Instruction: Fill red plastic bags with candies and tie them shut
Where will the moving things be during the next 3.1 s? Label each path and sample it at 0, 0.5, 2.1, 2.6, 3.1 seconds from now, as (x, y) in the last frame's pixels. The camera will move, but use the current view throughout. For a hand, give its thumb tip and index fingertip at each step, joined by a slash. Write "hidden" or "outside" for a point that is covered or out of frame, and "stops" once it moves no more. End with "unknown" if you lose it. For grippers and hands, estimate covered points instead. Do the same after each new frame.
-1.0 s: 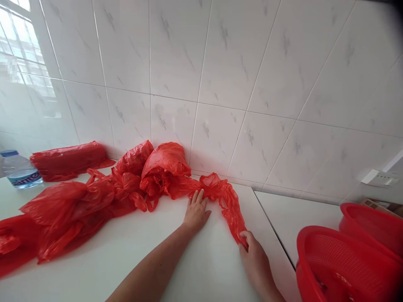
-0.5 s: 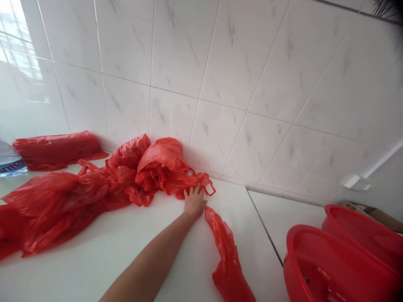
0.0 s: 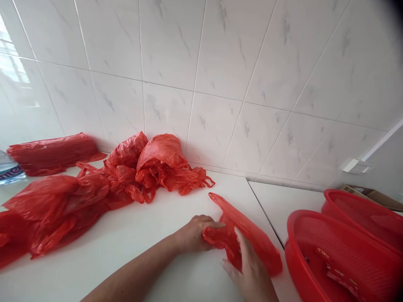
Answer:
red plastic bag: (241, 237) (212, 218) hidden (214, 237) (217, 240)
left hand: (218, 246)/(227, 234) (197, 235)/(204, 225) (194, 198)/(190, 193) (191, 232)/(208, 227) (195, 241)/(205, 242)
right hand: (231, 256)/(235, 230) (228, 229)/(220, 231) unknown

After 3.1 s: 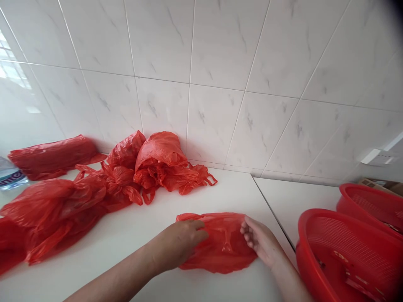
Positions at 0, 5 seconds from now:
red plastic bag: (219, 243) (226, 231)
left hand: (195, 246)/(205, 247) (192, 220)/(197, 212)
right hand: (244, 216)/(245, 226) (269, 216)/(258, 212)

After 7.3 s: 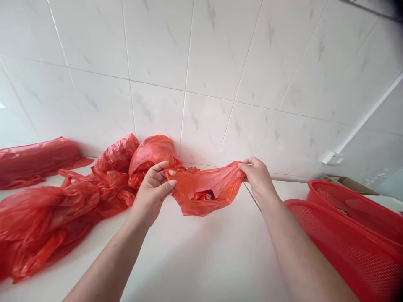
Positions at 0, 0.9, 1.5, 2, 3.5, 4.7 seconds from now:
red plastic bag: (205, 190) (204, 198) (201, 202) (210, 214) (205, 228) (202, 216)
left hand: (176, 180)/(169, 165) (154, 168)/(151, 159) (164, 173)/(165, 167) (179, 174)/(176, 177) (195, 193)/(197, 202) (181, 213)/(182, 221)
right hand: (240, 167)/(243, 166) (244, 179)/(246, 183) (236, 189)/(237, 185) (235, 171)/(236, 179) (207, 200)/(203, 194) (221, 194)/(217, 193)

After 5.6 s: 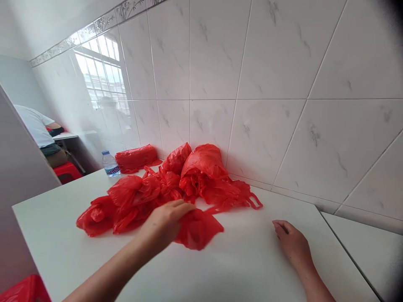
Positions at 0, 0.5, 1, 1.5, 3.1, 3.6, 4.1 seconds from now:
red plastic bag: (198, 228) (135, 229) stops
red plastic bag: (234, 195) (234, 195) (256, 208) (246, 224) (264, 229) (257, 233) (259, 249)
left hand: (182, 215)/(195, 211) (188, 227)/(201, 205) (221, 208)/(218, 196) (219, 206)/(224, 202) (223, 201)/(221, 196) (234, 238)/(242, 232) (222, 241)/(233, 236)
right hand: (276, 224)/(273, 224) (236, 216)/(243, 199) (242, 216)/(248, 227) (255, 238)/(254, 235) (266, 246)/(268, 249) unknown

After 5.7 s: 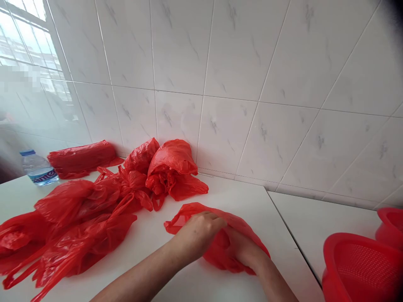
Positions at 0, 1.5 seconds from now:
red plastic bag: (220, 237) (221, 227)
left hand: (210, 232)/(221, 237) (216, 233)/(214, 231)

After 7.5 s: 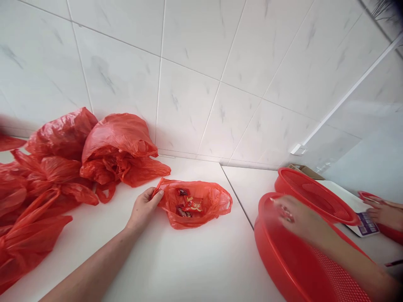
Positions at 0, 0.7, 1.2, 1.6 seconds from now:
red candy packet: (283, 211) (200, 217) stops

